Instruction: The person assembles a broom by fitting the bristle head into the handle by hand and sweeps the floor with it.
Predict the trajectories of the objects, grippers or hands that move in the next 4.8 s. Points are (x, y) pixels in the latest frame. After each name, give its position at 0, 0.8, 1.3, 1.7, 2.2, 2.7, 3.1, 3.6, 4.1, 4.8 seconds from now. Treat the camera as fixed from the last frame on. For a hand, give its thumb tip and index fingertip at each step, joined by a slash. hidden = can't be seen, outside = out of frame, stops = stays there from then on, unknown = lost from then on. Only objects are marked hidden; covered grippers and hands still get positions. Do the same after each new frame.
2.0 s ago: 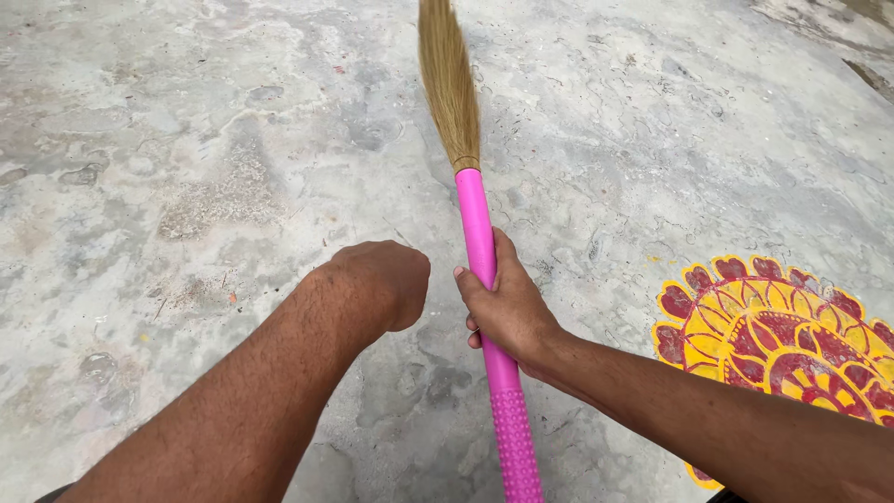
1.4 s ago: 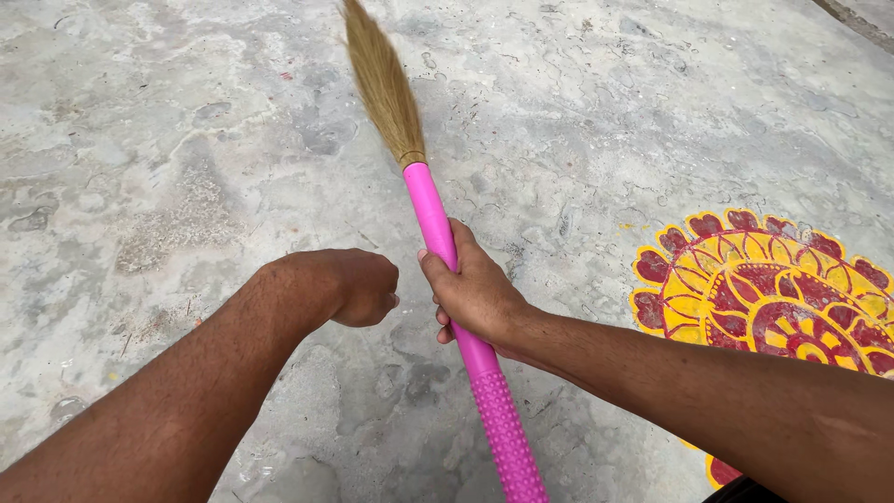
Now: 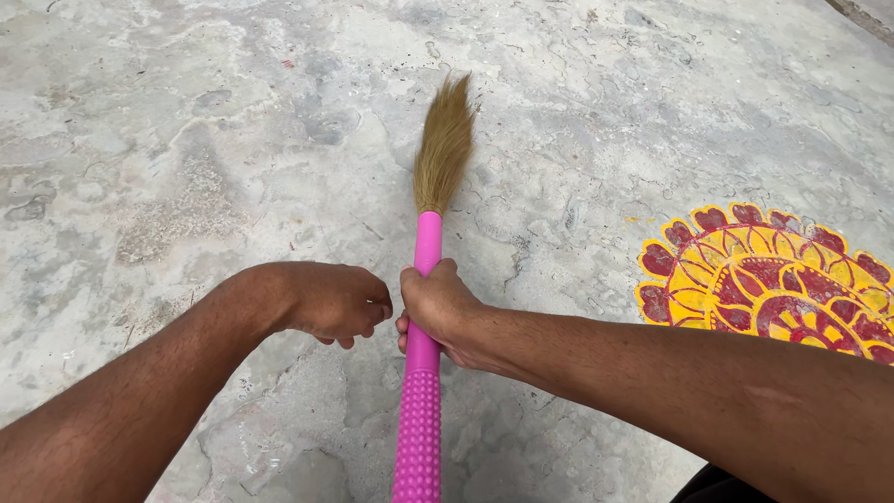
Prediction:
grass broom with pink handle: (427, 249) (288, 228) (289, 259) (290, 288) (158, 306) (158, 275) (162, 318) (229, 346) (343, 300) (284, 284)
left hand: (379, 313)/(375, 317) (269, 284)/(245, 286) (258, 314)/(263, 289) (254, 292)/(234, 290) (121, 348)/(79, 347) (118, 324)/(91, 330) (128, 357)/(93, 356) (189, 368)/(141, 372) (347, 324)/(315, 317) (266, 314)/(219, 316)
right hand: (404, 265)/(418, 270) (305, 292)/(325, 290) (300, 285)/(254, 254) (313, 266)/(319, 261) (244, 300)/(261, 297) (128, 411)/(117, 383) (263, 386)/(219, 353) (292, 335)/(297, 325) (356, 316)/(340, 298) (352, 352)/(352, 338)

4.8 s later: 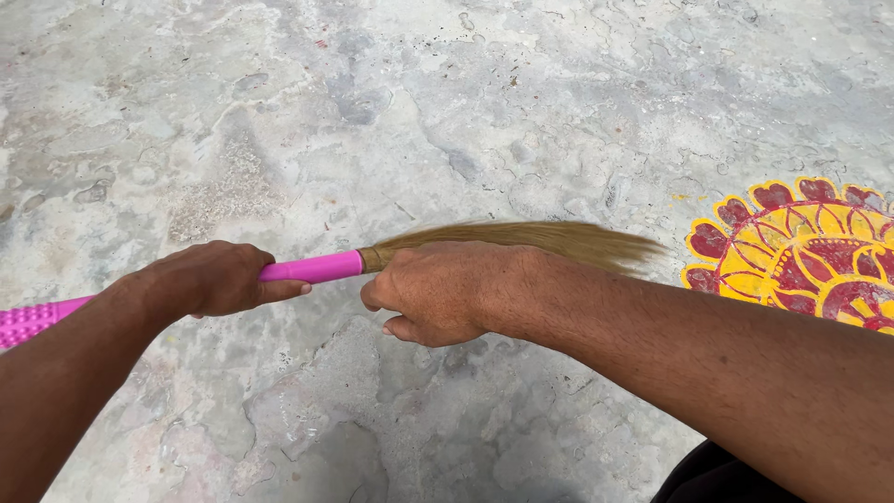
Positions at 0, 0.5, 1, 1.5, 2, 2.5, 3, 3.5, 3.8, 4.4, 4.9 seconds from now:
grass broom with pink handle: (324, 267) (382, 285) (438, 198) (434, 167) (481, 233) (465, 273) (443, 203) (364, 185) (370, 294) (300, 318) (209, 307)
left hand: (307, 296)/(262, 296) (368, 302)/(346, 285) (412, 227)/(378, 219) (434, 197)/(394, 201) (489, 252)/(455, 234) (455, 293)/(426, 278) (420, 253)/(396, 242) (363, 222)/(324, 220) (347, 309)/(313, 294) (279, 341)/(239, 335) (226, 325)/(182, 336)
right hand: (393, 340)/(391, 325) (386, 329)/(342, 307) (475, 293)/(469, 264) (494, 288)/(494, 274) (528, 240)/(507, 180) (456, 264)/(454, 263) (411, 265)/(389, 242) (425, 273)/(432, 267) (390, 280)/(391, 268) (307, 293)/(310, 290) (204, 333)/(189, 311)

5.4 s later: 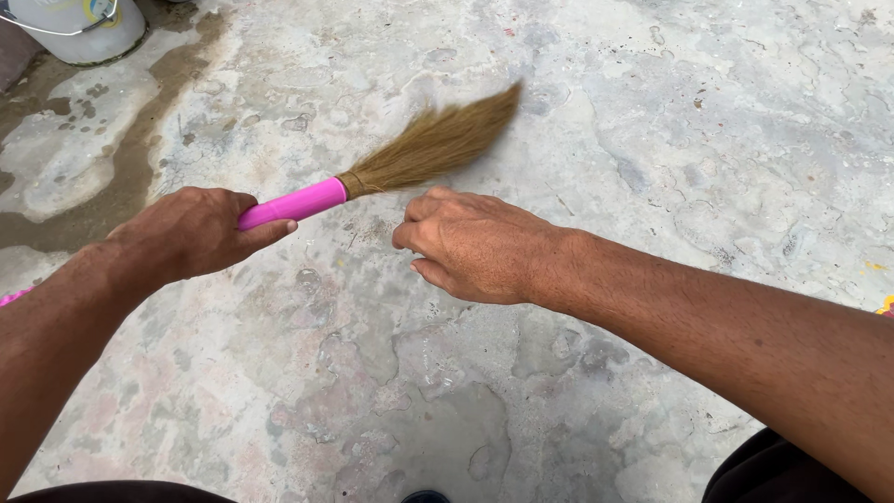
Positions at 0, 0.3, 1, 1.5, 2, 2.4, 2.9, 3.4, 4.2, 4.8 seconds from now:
grass broom with pink handle: (306, 203) (295, 241) (323, 199) (412, 190) (477, 240) (500, 241) (503, 164) (530, 177) (520, 182) (527, 200)
left hand: (287, 226)/(245, 232) (278, 280)/(234, 276) (313, 230)/(283, 228) (395, 215)/(377, 202) (465, 259)/(429, 247) (499, 256)/(459, 251) (502, 187)/(457, 194) (531, 194)/(486, 198) (519, 206)/(472, 209) (526, 229)/(479, 229)
right hand: (424, 270)/(411, 256) (453, 280)/(452, 269) (452, 269)/(447, 256) (487, 248)/(479, 230) (525, 262)/(538, 269) (549, 225)/(520, 191) (609, 268)/(595, 254) (611, 272)/(596, 259) (592, 288)/(565, 235) (567, 262)/(557, 239)

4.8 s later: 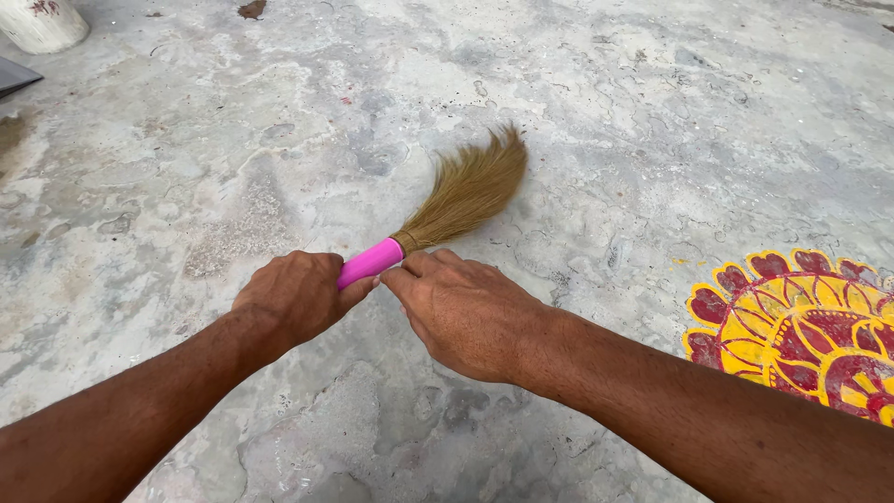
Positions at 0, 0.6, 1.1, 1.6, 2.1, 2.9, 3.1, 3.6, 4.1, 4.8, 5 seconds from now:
grass broom with pink handle: (373, 260) (324, 251) (356, 292) (437, 308) (368, 234) (386, 288) (357, 335) (264, 197) (343, 208) (544, 307) (515, 300)
left hand: (376, 289)/(332, 298) (331, 279)/(290, 296) (370, 318)/(320, 322) (427, 313)/(404, 314) (365, 255)/(317, 265) (395, 298)/(352, 297) (349, 358)/(306, 348) (285, 219)/(273, 256) (347, 185)/(371, 211) (424, 331)/(376, 343) (410, 344)/(360, 362)
right hand: (406, 322)/(397, 298) (414, 308)/(387, 295) (410, 314)/(371, 296) (454, 316)/(430, 306) (437, 318)/(423, 311) (399, 321)/(357, 298) (397, 327)/(376, 308) (324, 332)/(333, 306) (483, 263)/(430, 206) (557, 327)/(581, 297) (515, 330)/(547, 307)

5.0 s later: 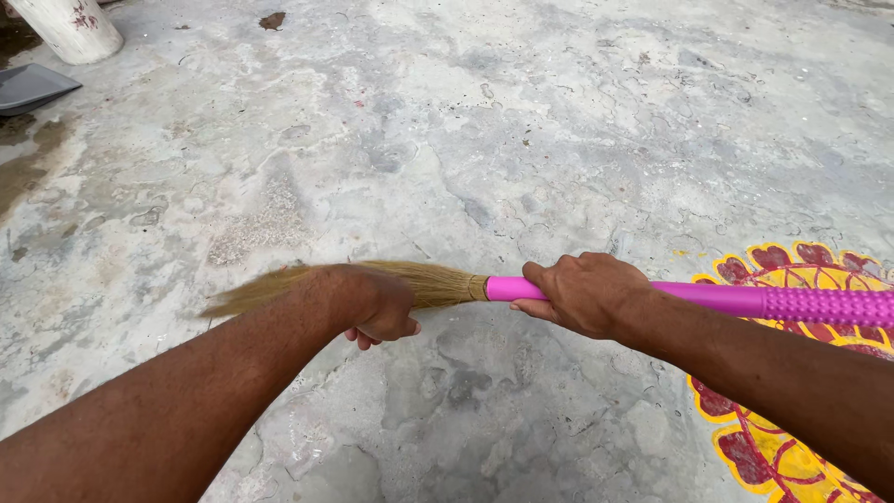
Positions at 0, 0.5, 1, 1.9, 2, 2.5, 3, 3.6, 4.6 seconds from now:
grass broom with pink handle: (517, 289) (417, 314) (368, 333) (334, 232) (314, 267) (331, 265) (323, 260) (351, 278) (444, 252)
left hand: (420, 328)/(374, 343) (341, 328)/(312, 340) (322, 331)/(326, 331) (218, 342)/(223, 341) (200, 352)/(204, 354) (279, 322)/(284, 340) (308, 284)/(307, 303) (294, 304)/(285, 324) (320, 303)/(318, 319)
right hand: (516, 316)/(547, 297) (424, 342)/(446, 316) (378, 342)/(408, 316) (333, 248)/(377, 241) (319, 280)/(357, 263) (326, 286)/(357, 273) (327, 279)/(351, 274) (372, 292)/(386, 278) (453, 267)/(478, 259)

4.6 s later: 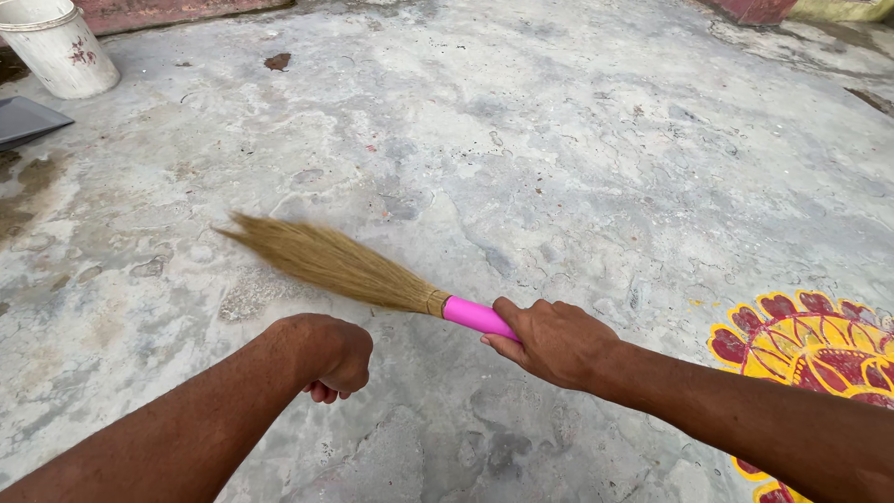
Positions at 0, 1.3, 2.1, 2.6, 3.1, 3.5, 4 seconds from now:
grass broom with pink handle: (476, 317) (570, 256) (881, 412) outside (798, 499) outside outside
left hand: (341, 378)/(337, 394) (536, 340)/(524, 321) (893, 421)/(820, 416) outside outside/(734, 464) outside outside
right hand: (490, 335)/(511, 323) (570, 280)/(589, 293) (829, 440)/(839, 429) outside outside outside outside

